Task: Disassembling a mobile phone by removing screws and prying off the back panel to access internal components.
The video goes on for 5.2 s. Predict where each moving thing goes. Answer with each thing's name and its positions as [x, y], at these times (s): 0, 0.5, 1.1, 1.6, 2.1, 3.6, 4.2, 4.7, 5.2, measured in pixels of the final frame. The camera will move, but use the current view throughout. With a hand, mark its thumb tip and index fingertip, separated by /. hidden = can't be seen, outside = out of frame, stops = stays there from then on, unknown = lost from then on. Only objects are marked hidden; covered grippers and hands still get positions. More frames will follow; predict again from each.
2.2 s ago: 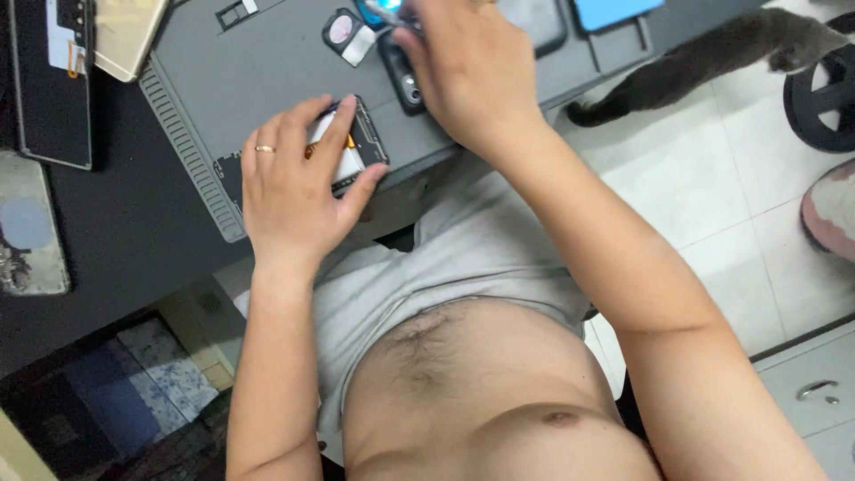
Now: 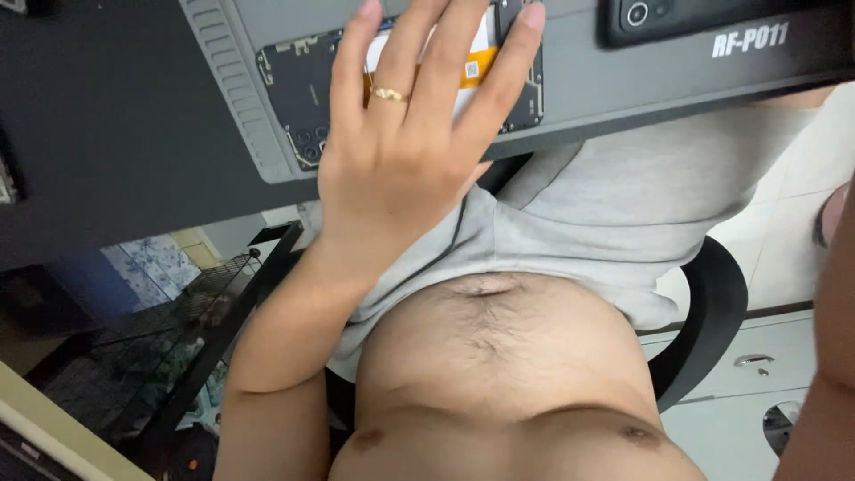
opened smartphone with orange flex cable: [401, 87] [402, 95] [393, 101] [402, 96] [393, 93] [373, 104] [373, 107] [319, 132] [366, 84]
silver precision screwdriver with purple cap: hidden hidden [551, 137] [324, 86] [309, 80] hidden hidden hidden outside
left hand: [507, 48]/[536, 6] [481, 195]/[480, 66] [290, 177]/[153, 43] [298, 153]/[150, 32] [278, 158]/[148, 45] [170, 58]/[174, 91] [214, 70]/[163, 83] [227, 106]/[186, 73] outside

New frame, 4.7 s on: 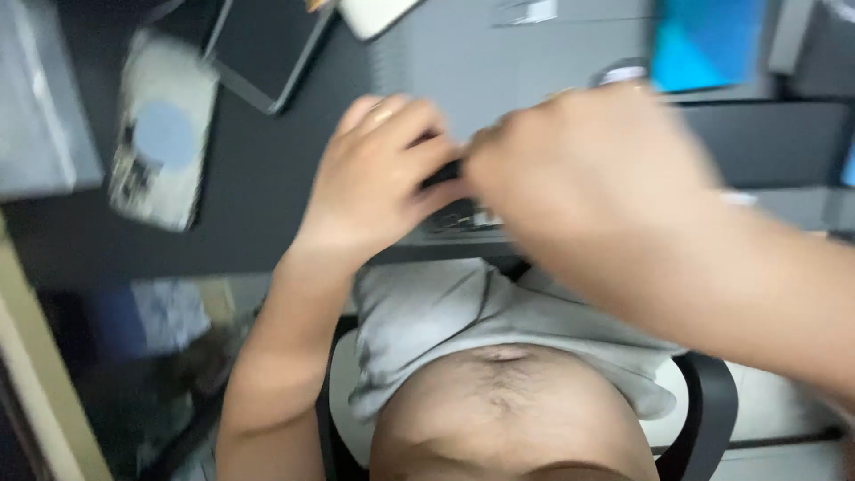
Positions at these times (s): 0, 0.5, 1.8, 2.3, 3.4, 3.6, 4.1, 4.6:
opened smartphone with orange flex cable: [461, 207] [504, 183] stops
dark phone back cover: [267, 47] [267, 47] [630, 71] [498, 230] [455, 274] [455, 267] [448, 257] [447, 255]
left hand: [482, 182]/[452, 162] [420, 111]/[397, 59] [578, 199]/[576, 68] [428, 250]/[424, 244] [443, 308]/[445, 304] [436, 300]/[442, 299] [429, 287]/[434, 281] [433, 230]/[434, 214]
right hand: [508, 180]/[529, 202] [835, 101]/[853, 95] [633, 194]/[674, 97] [593, 273]/[574, 243] [475, 249]/[467, 243] [479, 232]/[478, 231] [462, 218]/[464, 213] [465, 218]/[464, 213]

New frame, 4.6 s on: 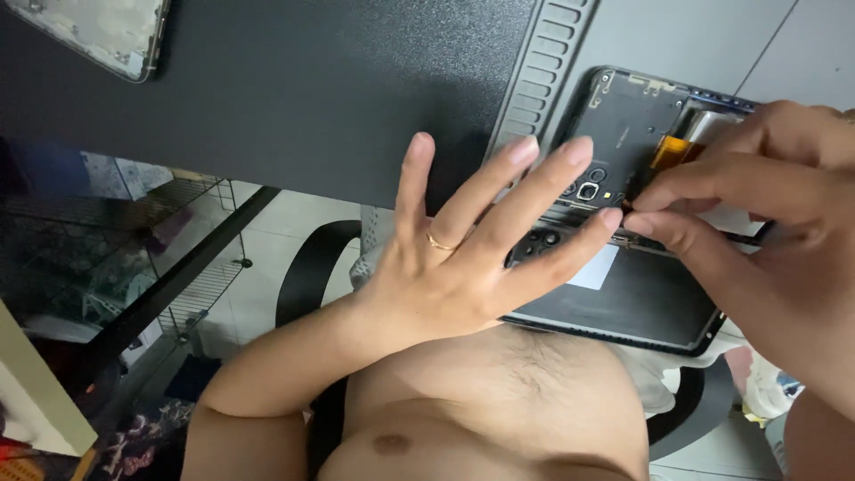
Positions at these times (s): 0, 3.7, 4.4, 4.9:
dark phone back cover: [621, 287] [720, 323] [686, 307] [690, 316]
left hand: [580, 217]/[612, 204] [657, 220]/[690, 203] [636, 247]/[661, 219] [633, 251]/[639, 237]
right hand: [634, 209]/[637, 201] [781, 328]/[747, 266] [700, 246]/[667, 203] [687, 267]/[681, 221]

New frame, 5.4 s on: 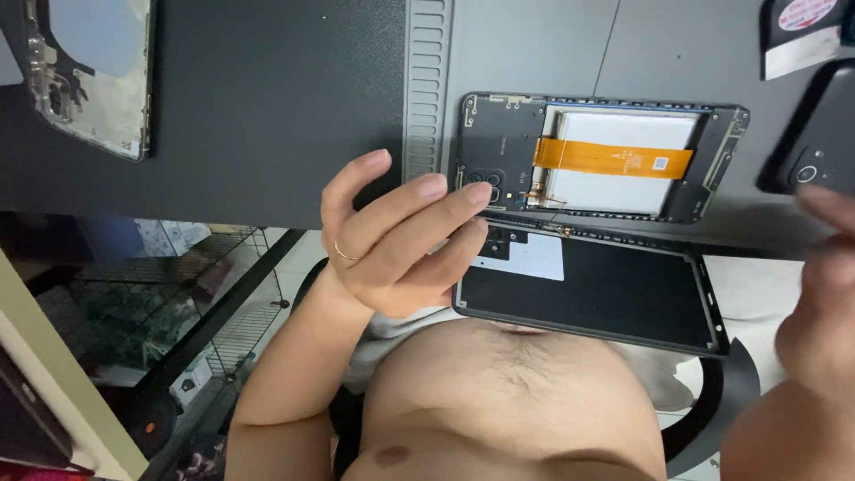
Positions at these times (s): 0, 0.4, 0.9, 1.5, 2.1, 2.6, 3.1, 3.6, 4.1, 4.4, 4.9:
opened smartphone with orange flex cable: [601, 158] [601, 158] [601, 158] [605, 157] [597, 157] [588, 159] [577, 150] [571, 152] [576, 154] stops
dark phone back cover: [588, 283] [598, 269] [630, 177] [620, 167] [607, 161] [587, 163] [558, 156] [546, 158] [550, 158] stops
left hand: [450, 231]/[477, 229] [486, 296]/[469, 234] [515, 205]/[489, 114] [534, 235]/[524, 101] [531, 221]/[510, 81] [531, 210]/[520, 107] [506, 213]/[499, 109] [498, 210]/[494, 119] [501, 212]/[491, 111] [503, 212]/[494, 107] [508, 210]/[494, 108]
right hand: [834, 266]/[793, 197] [725, 373]/[726, 234] [721, 234]/[797, 155] [636, 243]/[651, 156] [614, 237]/[623, 135] [596, 224]/[623, 123] [584, 217]/[604, 105] [577, 209]/[549, 140] [590, 222]/[574, 126] [586, 217]/[573, 120] [589, 220]/[568, 128]

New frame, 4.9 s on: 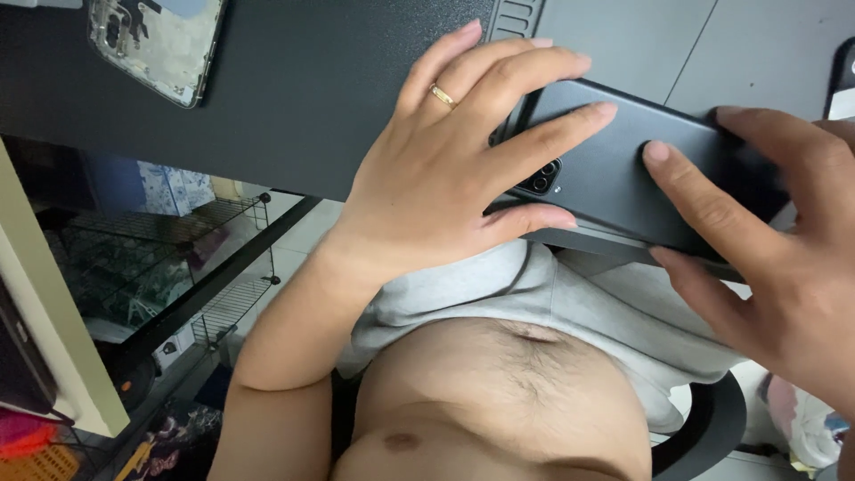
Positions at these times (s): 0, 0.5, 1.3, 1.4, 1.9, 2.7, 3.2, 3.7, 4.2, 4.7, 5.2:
opened smartphone with orange flex cable: [644, 168] [648, 166] [668, 166] [669, 169] [685, 188] [691, 192] [694, 202] [702, 199] [712, 195] [758, 193] [805, 196]
dark phone back cover: [644, 168] [647, 166] [663, 162] [664, 165] [682, 168] [686, 174] [689, 181] [704, 185] [720, 181] [755, 176] [789, 181]
left hand: [578, 217]/[607, 114] [580, 190]/[606, 125] [589, 225]/[616, 127] [597, 228]/[618, 132] [626, 240]/[624, 124] [651, 205]/[644, 165] [646, 174]/[670, 187] [676, 162]/[695, 181] [688, 157]/[704, 180] [713, 174]/[734, 174] [726, 191]/[751, 171]
right hand: [660, 237]/[663, 144] [662, 239]/[665, 154] [710, 207]/[644, 162] [703, 208]/[641, 170] [735, 271]/[732, 165] [753, 210]/[738, 159] [707, 214]/[706, 168] [734, 231]/[722, 156] [767, 214]/[751, 162] [849, 230]/[828, 180] outside

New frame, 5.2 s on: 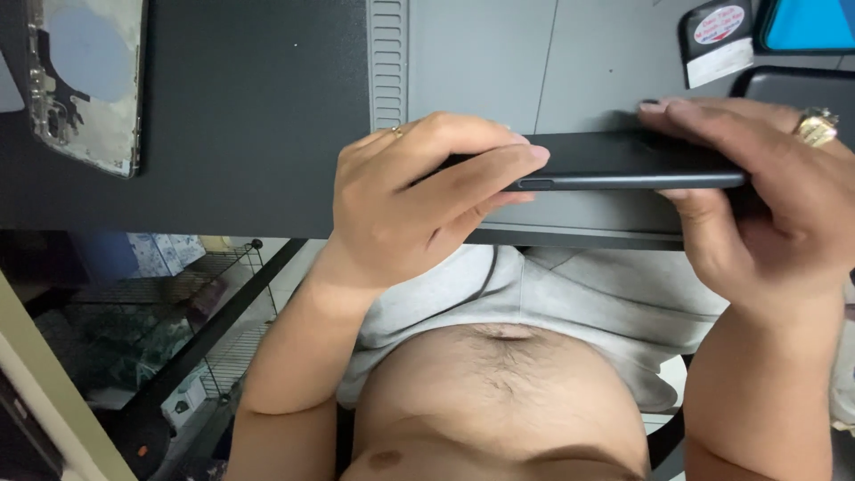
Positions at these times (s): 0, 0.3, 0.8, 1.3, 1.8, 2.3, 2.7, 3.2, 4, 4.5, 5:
opened smartphone with orange flex cable: [588, 168] [597, 169] [672, 305] [685, 354] [636, 296] [582, 235] [575, 239] [548, 236] [585, 227] [603, 216] [606, 214]
dark phone back cover: [588, 156] [598, 159] [668, 291] [665, 314] [637, 284] [582, 224] [575, 228] [548, 229] [585, 215] [603, 206] [606, 205]
left hand: [529, 175]/[536, 156] [532, 181]/[542, 159] [583, 263]/[622, 249] [733, 449]/[739, 438] [497, 298]/[514, 278] [545, 253]/[549, 227] [547, 246]/[542, 238] [538, 250]/[539, 231] [498, 232]/[508, 223] [497, 216]/[523, 212] [520, 220]/[537, 204]
right hand: [669, 174]/[673, 112] [703, 145]/[680, 122] [773, 384]/[787, 304] [768, 406]/[786, 346] [723, 308]/[711, 258] [632, 240]/[629, 223] [624, 248]/[609, 227] [555, 243]/[567, 215] [703, 241]/[682, 200] [713, 222]/[696, 191] [700, 205]/[713, 169]

